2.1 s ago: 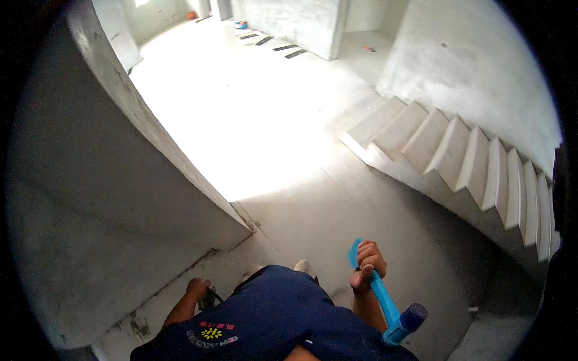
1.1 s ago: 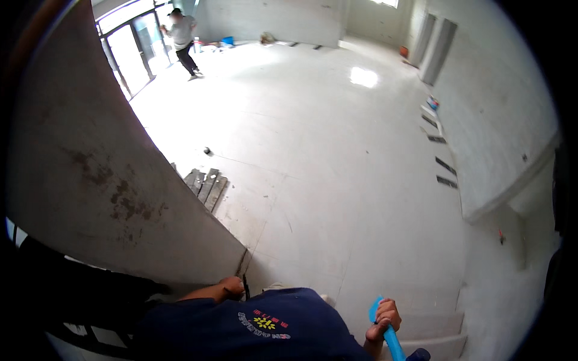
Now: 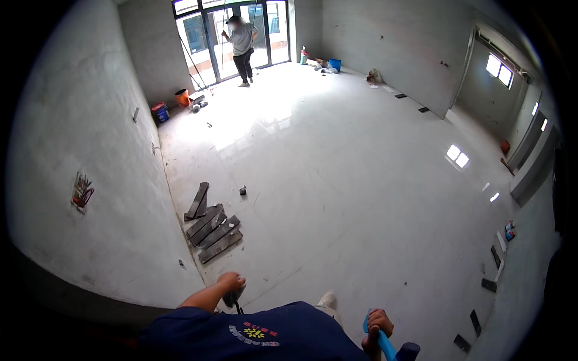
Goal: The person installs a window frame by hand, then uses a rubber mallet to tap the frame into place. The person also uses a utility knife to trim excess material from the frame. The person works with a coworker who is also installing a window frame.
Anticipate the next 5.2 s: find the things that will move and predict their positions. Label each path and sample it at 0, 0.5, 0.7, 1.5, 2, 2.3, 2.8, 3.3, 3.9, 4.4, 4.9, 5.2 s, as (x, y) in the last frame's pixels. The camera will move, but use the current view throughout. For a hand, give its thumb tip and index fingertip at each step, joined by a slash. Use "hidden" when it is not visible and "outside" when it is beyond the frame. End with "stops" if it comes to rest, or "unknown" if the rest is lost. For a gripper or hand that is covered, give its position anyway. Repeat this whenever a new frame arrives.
blue rubber glazing mallet: (385, 344) (399, 181) (388, 139) (355, 74) (330, 58) (321, 58) (305, 48) (297, 46) (292, 41) (290, 47) (290, 49) (288, 44)
clear plastic bag of black shims: (233, 295) (263, 263) (266, 234) (282, 152) (274, 121) (269, 101) (270, 100) (260, 81) (263, 77) (262, 74) (259, 63) (263, 61)
left hand: (245, 280)/(239, 279) (267, 244)/(260, 249) (270, 217)/(263, 222) (280, 142)/(274, 148) (274, 114)/(269, 120) (269, 95)/(264, 100) (269, 96)/(264, 101) (261, 77)/(257, 81) (261, 75)/(258, 78) (262, 72)/(259, 75) (259, 61)/(256, 64) (262, 59)/(260, 61)
right hand: (374, 322)/(371, 324) (382, 169)/(383, 178) (373, 131)/(373, 143) (344, 72)/(346, 78) (322, 57)/(324, 63) (315, 57)/(317, 62) (300, 47)/(302, 51) (292, 46)/(293, 49) (288, 42)/(289, 44) (289, 47)/(290, 48) (288, 49)/(290, 50) (286, 44)/(287, 45)

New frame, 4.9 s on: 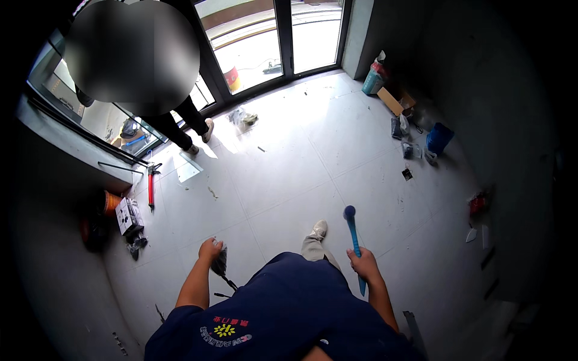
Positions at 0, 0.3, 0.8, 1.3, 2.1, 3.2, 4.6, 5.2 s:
blue rubber glazing mallet: (356, 246) (361, 173) (360, 110) (362, 95) (330, 117) hidden hidden (296, 201)
clear plastic bag of black shims: (219, 261) (235, 241) (243, 174) (256, 103) (259, 61) (197, 134) (174, 210) (170, 213)
left hand: (222, 244)/(214, 243) (234, 224)/(226, 227) (246, 156)/(238, 160) (256, 89)/(247, 94) (270, 57)/(264, 59) (210, 123)/(205, 125) (178, 195)/(175, 198) (174, 197)/(170, 199)
right hand: (349, 251)/(352, 259) (354, 177)/(358, 185) (356, 110)/(362, 118) (358, 94)/(363, 100) (324, 114)/(326, 121) (376, 208)/(377, 212) (276, 173)/(281, 174) (291, 207)/(296, 210)

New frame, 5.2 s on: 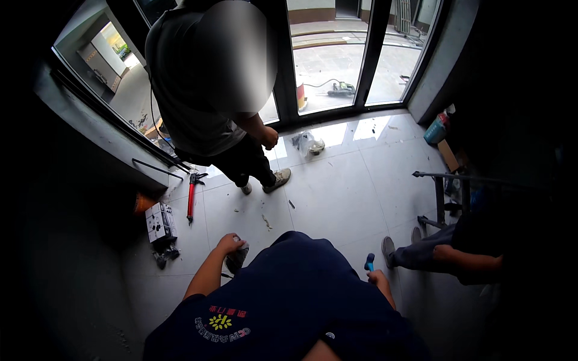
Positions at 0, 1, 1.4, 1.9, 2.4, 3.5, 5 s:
blue rubber glazing mallet: (370, 267) (341, 283) (340, 280) (347, 282) (364, 270) (366, 286) (377, 269)
clear plastic bag of black shims: (237, 258) (224, 262) (219, 266) (230, 285) (246, 302) (248, 302) (261, 295)
left hand: (244, 244)/(237, 241) (233, 249)/(227, 246) (230, 255)/(224, 252) (239, 274)/(232, 272) (252, 290)/(246, 290) (252, 287)/(247, 287) (267, 278)/(259, 278)
right hand: (365, 273)/(368, 276) (338, 289)/(341, 292) (336, 286)/(338, 289) (343, 288)/(347, 292) (362, 277)/(365, 280) (364, 292)/(368, 295) (378, 277)/(381, 278)

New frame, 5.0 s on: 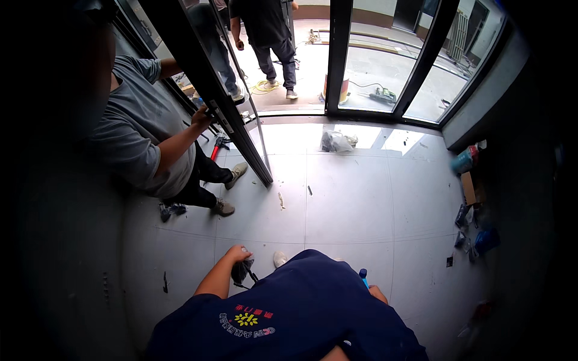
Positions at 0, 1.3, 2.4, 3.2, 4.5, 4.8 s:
blue rubber glazing mallet: (365, 282) hidden hidden (423, 132) (436, 140) (447, 165)
clear plastic bag of black shims: (242, 269) (328, 193) (358, 182) (369, 200) (362, 176) (360, 157)
left hand: (253, 254)/(245, 253) (334, 178)/(325, 180) (361, 166)/(353, 169) (361, 183)/(357, 189) (359, 163)/(355, 168) (362, 144)/(356, 148)
right hand: (363, 290)/(365, 292) (421, 202)/(423, 203) (446, 184)/(447, 186) (425, 136)/(427, 137) (439, 144)/(439, 145) (449, 171)/(449, 173)

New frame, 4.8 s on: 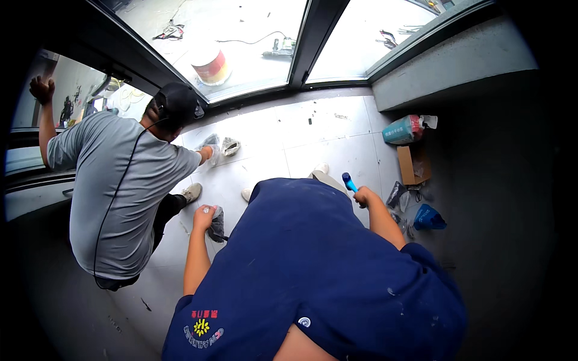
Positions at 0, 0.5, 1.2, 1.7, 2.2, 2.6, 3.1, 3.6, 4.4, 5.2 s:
blue rubber glazing mallet: (352, 187) (373, 178) (404, 107) (407, 81) (411, 79) (411, 76) (404, 76) (394, 92) (395, 89) (396, 86)
clear plastic bag of black shims: (216, 226) (249, 171) (355, 112) (367, 95) (375, 96) (385, 99) (373, 97) (371, 119) (368, 111) (369, 107)
left hand: (216, 207)/(212, 210) (249, 145)/(251, 151) (380, 79)/(379, 88) (397, 72)/(396, 79) (409, 89)/(406, 92) (402, 89)/(403, 94) (391, 95)/(388, 92) (387, 104)/(382, 102) (389, 103)/(384, 103) (395, 101)/(385, 98)
right hand: (353, 197)/(354, 198) (373, 186)/(375, 187) (394, 105)/(399, 112) (399, 84)/(399, 84) (407, 84)/(409, 84) (408, 84)/(410, 82) (403, 87)/(404, 85) (399, 103)/(396, 101) (403, 100)/(402, 98) (403, 97)/(400, 95)

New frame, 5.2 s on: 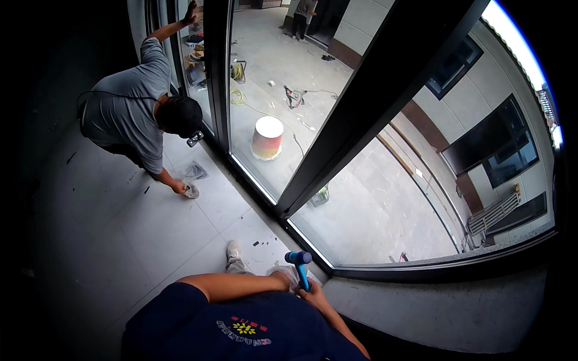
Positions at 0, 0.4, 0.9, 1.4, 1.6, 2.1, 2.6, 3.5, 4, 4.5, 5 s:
blue rubber glazing mallet: (303, 277) (296, 274) (293, 272) (291, 269) (293, 267) (298, 268) (306, 272) (319, 310) (323, 285) (335, 264) (328, 252)
clear plastic bag of black shims: (285, 277) (281, 277) (269, 272) (263, 270) (264, 267) (270, 267) (272, 273) (319, 286) hidden hidden hidden
left hand: (296, 290)/(294, 280) (288, 290)/(283, 281) (282, 278)/(279, 278) (278, 273)/(279, 275) (281, 269)/(280, 274) (285, 270)/(285, 275) (292, 277)/(283, 283) (288, 276)/(281, 284) (314, 271)/(306, 277) (335, 249)/(338, 257) (333, 238)/(334, 239)
right hand: (297, 290)/(297, 287) (292, 289)/(292, 286) (289, 287)/(290, 284) (287, 284)/(288, 283) (289, 282)/(290, 280) (293, 283)/(294, 280) (300, 285)/(301, 282) (315, 305)/(315, 306) (319, 286)/(312, 286) (333, 264)/(322, 263) (336, 251)/(351, 240)

